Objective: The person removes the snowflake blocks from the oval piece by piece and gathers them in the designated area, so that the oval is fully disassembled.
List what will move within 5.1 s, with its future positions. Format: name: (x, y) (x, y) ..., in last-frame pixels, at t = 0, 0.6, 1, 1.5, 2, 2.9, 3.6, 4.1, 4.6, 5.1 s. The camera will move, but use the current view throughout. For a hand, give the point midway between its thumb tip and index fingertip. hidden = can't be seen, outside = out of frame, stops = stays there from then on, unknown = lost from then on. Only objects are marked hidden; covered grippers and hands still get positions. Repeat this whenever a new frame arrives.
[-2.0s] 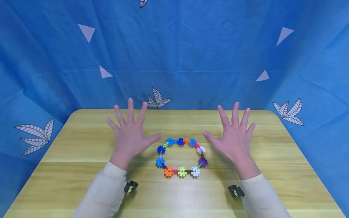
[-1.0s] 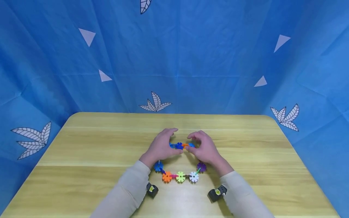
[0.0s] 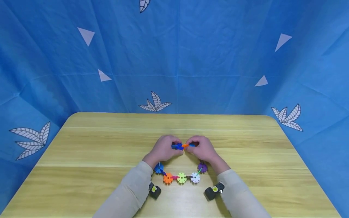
multicolored chain of snowflake blocks: (168, 178) (168, 181) (169, 181) (169, 182) (171, 186) (171, 188) (169, 188) stops
orange snowflake block: (185, 146) (186, 147) (186, 148) (186, 148) (185, 149) (184, 148) (183, 146) (172, 140) (162, 136) (152, 133)
left hand: (184, 147) (181, 148) (182, 149) (182, 148) (184, 149) (184, 150) (180, 148) (173, 143) (164, 139) (153, 134)

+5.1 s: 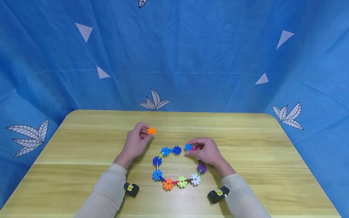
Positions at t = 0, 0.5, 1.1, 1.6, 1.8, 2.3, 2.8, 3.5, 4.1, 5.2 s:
multicolored chain of snowflake blocks: (168, 184) (169, 184) (174, 185) (176, 184) (178, 186) (177, 185) (180, 187) (188, 191) stops
orange snowflake block: (152, 131) (142, 133) (144, 138) (146, 139) stops
left hand: (153, 132) (144, 133) (145, 137) (146, 139) (147, 138) (157, 137) (180, 145) (183, 149) (187, 149) (187, 151)

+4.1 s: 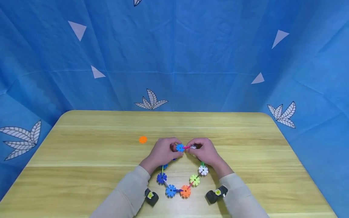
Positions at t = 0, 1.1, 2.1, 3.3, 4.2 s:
light blue snowflake block: (180, 148) (180, 149) (162, 142) (159, 140) (136, 137)
white snowflake block: (193, 147) hidden hidden (187, 148) (186, 148)
left hand: (184, 149) (184, 151) (169, 146) (163, 140) (141, 137)

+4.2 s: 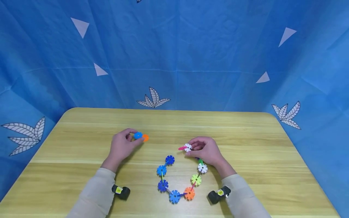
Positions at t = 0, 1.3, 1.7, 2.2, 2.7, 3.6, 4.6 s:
left hand: (143, 135) (138, 134) (138, 134) (137, 135) (149, 135) (183, 146) (185, 146)

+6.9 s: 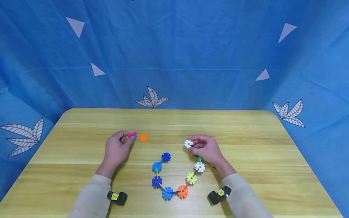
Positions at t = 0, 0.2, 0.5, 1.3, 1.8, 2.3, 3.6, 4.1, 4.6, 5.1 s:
multicolored chain of snowflake blocks: (183, 191) (182, 191) (183, 192) (183, 191) (183, 191) (185, 189) (202, 187) stops
pink snowflake block: (132, 134) (128, 134) (123, 135) (120, 136) stops
left hand: (136, 136) (131, 137) (127, 137) (122, 136) (123, 137) (122, 137) (157, 137) (176, 143) (186, 145) (188, 145)

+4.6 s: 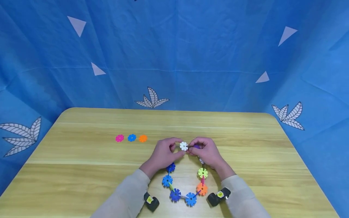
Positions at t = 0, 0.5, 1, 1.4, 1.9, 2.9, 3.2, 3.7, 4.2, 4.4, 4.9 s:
white snowflake block: (184, 146) (183, 147) (182, 148) (167, 143) (154, 143) (115, 137) (109, 135) (109, 136) stops
left hand: (186, 146) (188, 147) (185, 149) (172, 143) (159, 143) (121, 136) (115, 135) (114, 135) stops

